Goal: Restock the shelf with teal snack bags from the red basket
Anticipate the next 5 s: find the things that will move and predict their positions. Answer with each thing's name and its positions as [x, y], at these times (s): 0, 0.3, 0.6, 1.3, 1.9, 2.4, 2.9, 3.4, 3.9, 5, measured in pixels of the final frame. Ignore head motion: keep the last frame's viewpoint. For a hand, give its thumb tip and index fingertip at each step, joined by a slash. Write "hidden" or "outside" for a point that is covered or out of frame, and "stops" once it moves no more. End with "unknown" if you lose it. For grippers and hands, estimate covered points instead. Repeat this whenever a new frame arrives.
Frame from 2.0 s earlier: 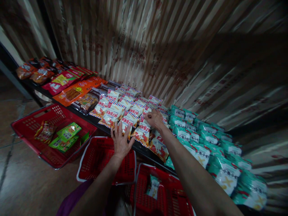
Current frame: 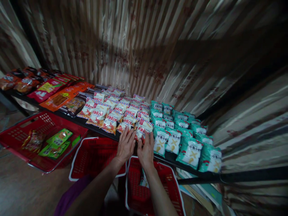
left hand: [133, 141]/[136, 132] [134, 141]/[136, 132] [133, 139]/[135, 131] [130, 135]/[130, 127] [130, 136]/[130, 127] [132, 139]/[134, 131] [131, 138]/[132, 131] [130, 137]/[132, 131] [134, 140]/[137, 134] [127, 135]/[128, 127]
right hand: [140, 139]/[145, 131] [140, 139]/[143, 131] [140, 138]/[143, 130] [138, 137]/[142, 127] [138, 136]/[141, 127] [135, 115]/[135, 116] [133, 115]/[133, 116] [139, 121]/[141, 114] [137, 138]/[141, 130] [136, 139]/[138, 130]

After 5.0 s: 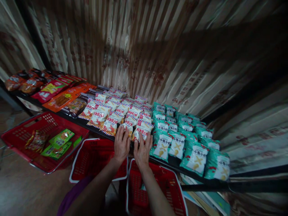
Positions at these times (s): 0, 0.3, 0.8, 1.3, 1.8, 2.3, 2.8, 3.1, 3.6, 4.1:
left hand: [128, 138]/[129, 129] [132, 132]/[129, 122] [129, 126]/[126, 117] [129, 125]/[126, 116] [129, 129]/[126, 119] [129, 131]/[126, 120] [117, 130]/[111, 122] [119, 130]/[113, 122] [120, 130]/[113, 122] [119, 132]/[114, 124]

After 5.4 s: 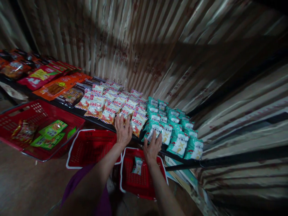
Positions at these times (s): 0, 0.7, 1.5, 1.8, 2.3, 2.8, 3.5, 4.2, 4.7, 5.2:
left hand: [130, 126]/[130, 117] [143, 143]/[150, 136] [144, 141]/[149, 134] [144, 141]/[149, 133] [145, 141]/[150, 134] [146, 142]/[151, 135] [147, 142]/[153, 136] [150, 145]/[156, 140] [154, 154]/[161, 150] [159, 153]/[162, 144]
right hand: [146, 138]/[155, 131] [148, 138]/[152, 129] [156, 127]/[160, 123] [154, 127]/[159, 122] [159, 134]/[164, 127] [165, 144]/[167, 137] [162, 140]/[165, 134] [161, 138]/[166, 131] [165, 135]/[169, 129] [166, 139]/[167, 132]

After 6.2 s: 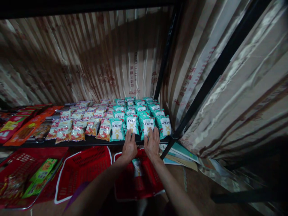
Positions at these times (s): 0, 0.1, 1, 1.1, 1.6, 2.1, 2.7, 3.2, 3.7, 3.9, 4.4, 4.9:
left hand: [133, 143]/[134, 133] [133, 143]/[134, 133] [139, 133]/[139, 125] [139, 133]/[138, 125] [139, 133]/[139, 124] [140, 133]/[139, 123] [140, 132]/[140, 123] [140, 132]/[139, 123] [140, 132]/[139, 123] stops
right hand: [146, 136]/[149, 127] [144, 136]/[146, 127] [136, 112]/[132, 106] [136, 110]/[131, 107] [133, 106]/[131, 105] [130, 105]/[129, 105] [130, 101]/[130, 102] [131, 101]/[131, 102] [129, 100]/[129, 101] [131, 100]/[130, 100] [128, 101]/[127, 101] [129, 110]/[127, 111]

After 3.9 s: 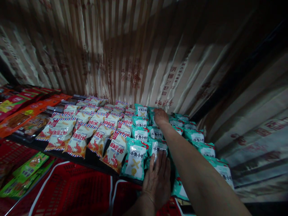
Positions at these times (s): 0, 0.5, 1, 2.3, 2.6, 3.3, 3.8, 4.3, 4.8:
teal snack bag: [180, 185] [180, 185] [180, 185] [180, 185] [180, 185] [180, 185] [189, 177] [189, 171] [187, 167]
left hand: [170, 176]/[170, 159] [169, 176]/[168, 159] [169, 177]/[167, 160] [166, 174]/[167, 159] [166, 174]/[167, 160] [165, 174]/[165, 157] [163, 174]/[166, 159] [168, 176]/[170, 161] [169, 176]/[171, 161]
right hand: [157, 113]/[155, 112] [155, 115]/[152, 114] [152, 127]/[148, 127] [157, 139]/[153, 140] [159, 136]/[156, 137] [171, 143]/[168, 133] [178, 189]/[187, 175] [176, 177]/[190, 166] [175, 174]/[183, 162]

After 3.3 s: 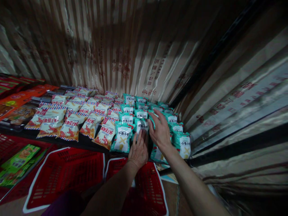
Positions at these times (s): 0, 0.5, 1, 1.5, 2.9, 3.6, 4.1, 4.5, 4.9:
teal snack bag: [159, 149] [161, 144] [161, 140] [160, 138] stops
left hand: [146, 146]/[147, 134] [144, 147]/[147, 135] [148, 147]/[150, 136] [149, 147]/[151, 136] [150, 149]/[151, 139] [147, 153]/[149, 142] [148, 160]/[151, 148] [152, 162]/[156, 151] [152, 161]/[157, 150]
right hand: [150, 122]/[149, 115] [154, 154]/[161, 144] [154, 147]/[164, 138] [153, 145]/[160, 136] [154, 147]/[158, 137] [152, 147]/[159, 138] [152, 151]/[160, 142] [155, 153]/[161, 143] [156, 152]/[162, 142]

